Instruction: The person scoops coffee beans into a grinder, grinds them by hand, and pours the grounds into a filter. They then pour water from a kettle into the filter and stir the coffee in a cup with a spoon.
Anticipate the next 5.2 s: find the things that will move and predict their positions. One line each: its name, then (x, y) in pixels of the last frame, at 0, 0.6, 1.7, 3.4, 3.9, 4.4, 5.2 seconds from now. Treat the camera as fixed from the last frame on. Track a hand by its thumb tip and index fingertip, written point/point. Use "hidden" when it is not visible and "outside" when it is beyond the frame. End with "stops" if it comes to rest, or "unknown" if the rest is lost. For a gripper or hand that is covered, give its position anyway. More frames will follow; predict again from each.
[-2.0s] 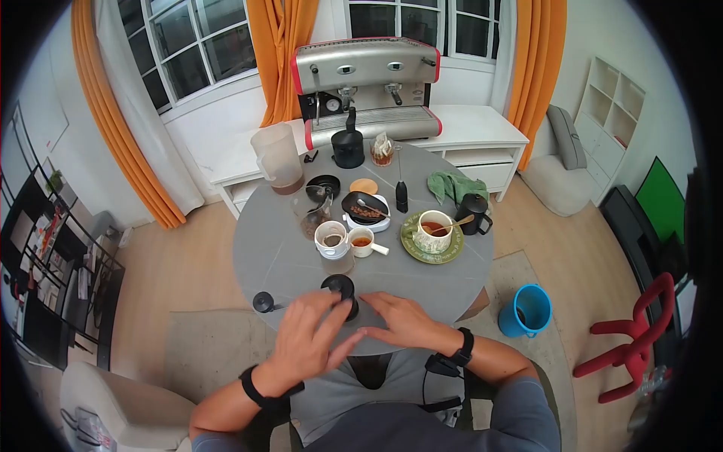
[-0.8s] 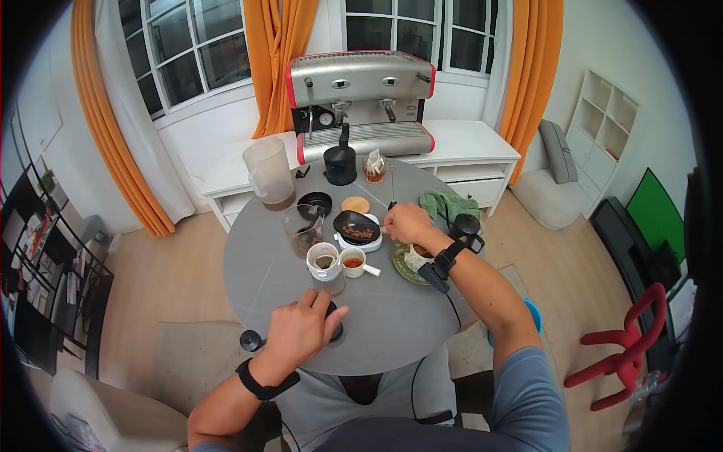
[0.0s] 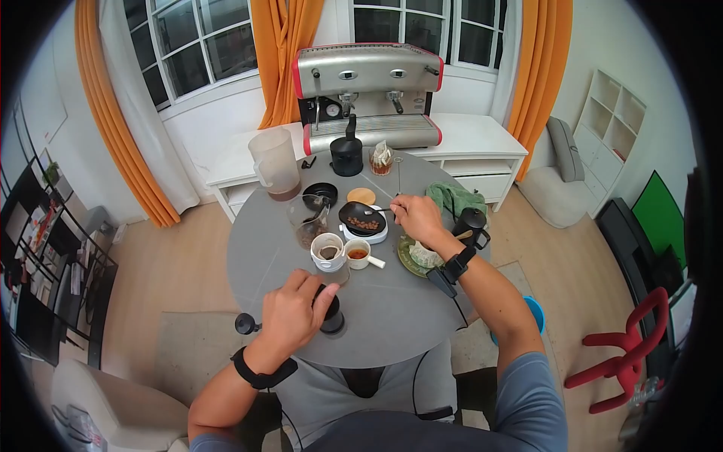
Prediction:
small metal spoon: (378, 210) (373, 214) (329, 271) (301, 269) (305, 275) (312, 267) (314, 268)
grinder lid with crank handle: (258, 325) (272, 296) (283, 283) (241, 293) (242, 295) (243, 299) (244, 302)
left hand: (336, 289)/(320, 285) (262, 276)/(280, 279) (279, 268)/(289, 260) (295, 284)/(295, 269) (297, 284)/(297, 271) (302, 287)/(302, 274) (297, 283)/(302, 275)
right hand: (395, 207)/(394, 208) (396, 207)/(393, 213) (393, 302)/(379, 297) (343, 304)/(346, 297) (342, 309)/(347, 302) (354, 298)/(360, 291) (364, 281)/(364, 277)

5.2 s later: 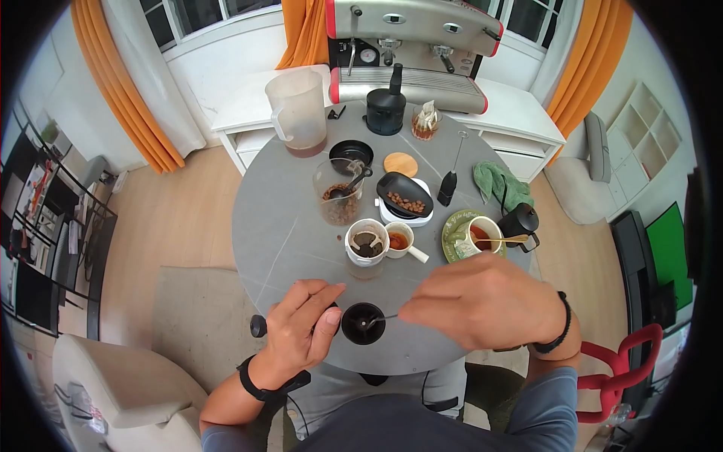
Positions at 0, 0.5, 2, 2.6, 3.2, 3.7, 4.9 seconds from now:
small metal spoon: (380, 320) (416, 180) (417, 204) stops
black coffee grinder body: (363, 323) (363, 323) (363, 323) (363, 323) (370, 330) (381, 338) hidden
grinder lid with crank handle: (261, 327) (259, 343) (284, 325) (283, 340) (288, 336) (286, 337) (294, 344)
left hand: (335, 305)/(340, 287) (331, 311)/(333, 292) (383, 321)/(378, 304) (384, 309)/(375, 303) (383, 321)/(378, 308) (388, 320)/(374, 313) (398, 317)/(372, 304)
right hand: (432, 321)/(433, 317) (437, 173)/(433, 168) (440, 268)/(445, 251) (401, 335)/(402, 315) (365, 353)/(371, 306) (360, 350)/(368, 315) (350, 335)/(356, 301)

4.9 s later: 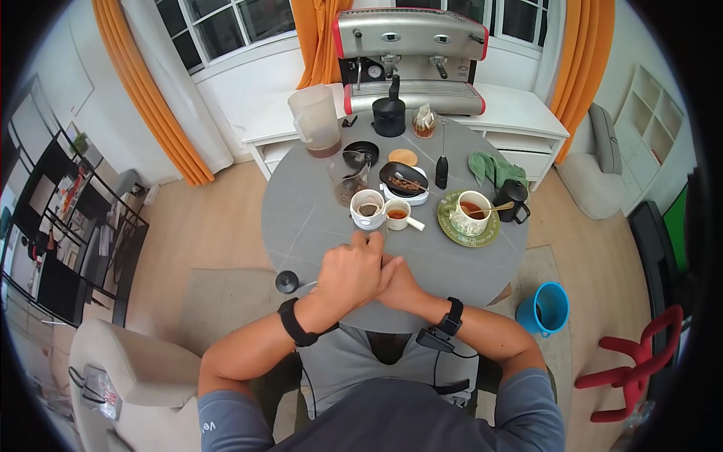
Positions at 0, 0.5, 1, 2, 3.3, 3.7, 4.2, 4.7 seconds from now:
grinder lid with crank handle: (305, 285) (297, 287) (300, 267) (298, 284) (304, 268) (301, 275) (320, 263) (330, 267)
left hand: (393, 264)/(370, 251) (397, 268)/(376, 258) (410, 296)/(394, 275) (402, 264)/(381, 256) (410, 280)/(389, 268) (411, 279)/(390, 264) (413, 313)/(399, 294) (407, 321)/(395, 305)
right hand: (354, 286)/(361, 258) (354, 290)/(354, 271) (366, 314)/(358, 290) (357, 286)/(356, 266) (365, 299)/(362, 280) (365, 294)/(359, 271) (365, 301)/(362, 274) (379, 330)/(363, 308)

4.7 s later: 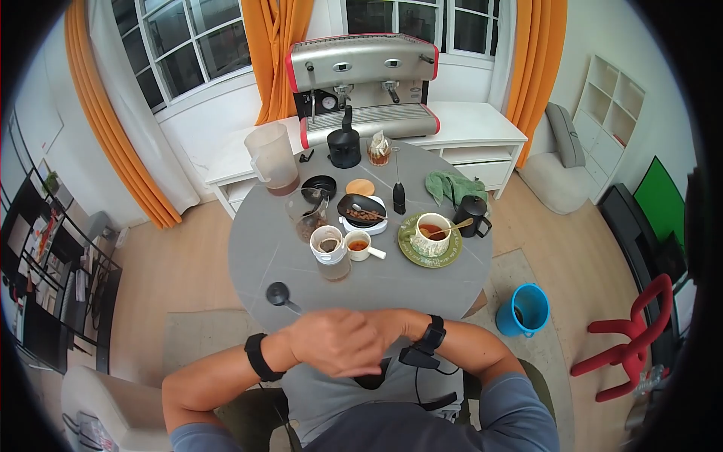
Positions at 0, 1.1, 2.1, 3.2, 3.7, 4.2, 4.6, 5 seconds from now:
black coffee grinder body: hidden hidden hidden hidden (375, 317) (366, 347) (357, 321) hidden
grinder lid with crank handle: (294, 306) (272, 324) (270, 322) (281, 320) (294, 307) (292, 303) (276, 310) (278, 319)
left hand: (375, 349)/(361, 336) (376, 330)/(356, 318) (372, 317)/(350, 305) (382, 325)/(361, 307) (392, 320)/(374, 302) (377, 335)/(364, 316) (374, 319)/(357, 306) (371, 309)/(350, 303)
right hand: (352, 360)/(334, 341) (340, 352)/(332, 332) (334, 335)/(333, 321) (339, 336)/(332, 321) (359, 351)/(347, 331) (356, 360)/(336, 340) (336, 330)/(331, 306) (334, 334)/(328, 308)

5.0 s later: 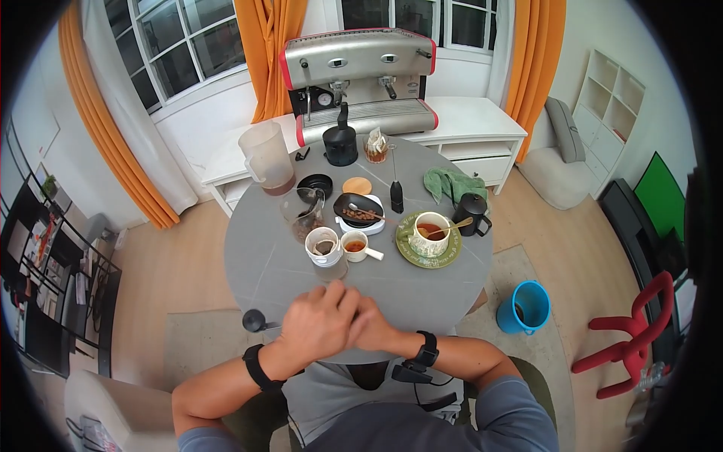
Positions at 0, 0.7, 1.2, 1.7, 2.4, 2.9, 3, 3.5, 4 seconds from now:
black coffee grinder body: hidden hidden (337, 300) (330, 297) (319, 301) (341, 309) (345, 304) stops
grinder lid with crank handle: (272, 324) (280, 318) (256, 311) (260, 304) (278, 295) (297, 320) (300, 304) stops
clear grinder grounds jar: hidden hidden hidden hidden (322, 325) (339, 328) (342, 329) (344, 328) hidden
left hand: (367, 314)/(346, 307) (366, 348)/(358, 336) (339, 292)/(321, 285) (347, 301)/(332, 268) (347, 323)/(327, 298) (359, 343)/(360, 318) (359, 339)/(357, 305) (364, 341)/(359, 307) (369, 332)/(360, 303)
right hand: (331, 338)/(324, 312) (356, 369)/(331, 349) (326, 319)/(319, 289) (320, 314)/(320, 276) (299, 319)/(306, 286) (322, 329)/(324, 300) (324, 324)/(326, 295) stops

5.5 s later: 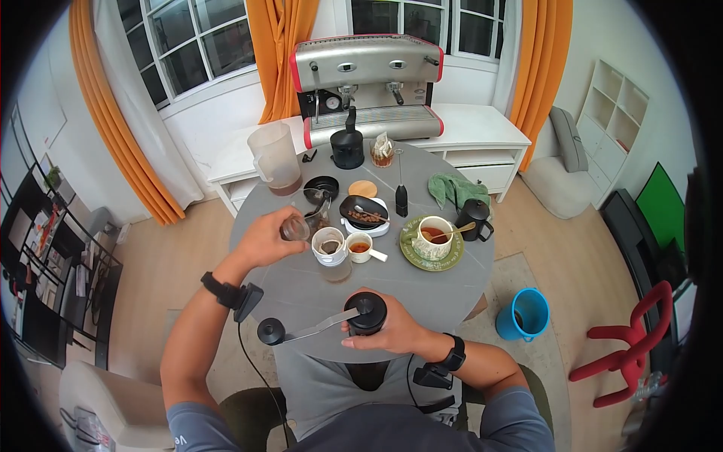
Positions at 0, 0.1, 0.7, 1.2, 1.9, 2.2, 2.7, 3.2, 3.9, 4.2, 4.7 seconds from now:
black coffee grinder body: (365, 323) (366, 323) (367, 321) (366, 320) (367, 302) (343, 282) (345, 293) (353, 287) (355, 290) (353, 293) (349, 297)
grinder lid with crank handle: (321, 325) (323, 326) (324, 323) (323, 322) (323, 303) (297, 280) (301, 293) (309, 278) (312, 279) (311, 289) (308, 299)
clear grinder grounds jar: (295, 229) (300, 226) (311, 232) (316, 234) (293, 298) (337, 311) (346, 320) (350, 318) (349, 318) (342, 318) (347, 324)
left hand: (305, 248)/(298, 221) (309, 246)/(304, 219) (309, 248)/(312, 219) (308, 251)/(315, 223) (300, 306)/(296, 281) (346, 327)/(349, 295) (356, 340)/(363, 301) (364, 326)/(359, 294) (369, 327)/(358, 289) (366, 336)/(361, 295) (366, 333)/(359, 307)
right hand: (345, 344)/(346, 315) (346, 345)/(347, 315) (348, 342)/(349, 314) (347, 340)/(348, 313) (347, 326)/(348, 296) (322, 305)/(324, 278) (328, 316)/(327, 293) (332, 306)/(334, 284) (332, 307)/(338, 284) (333, 308)/(340, 285) (329, 313)/(335, 291)

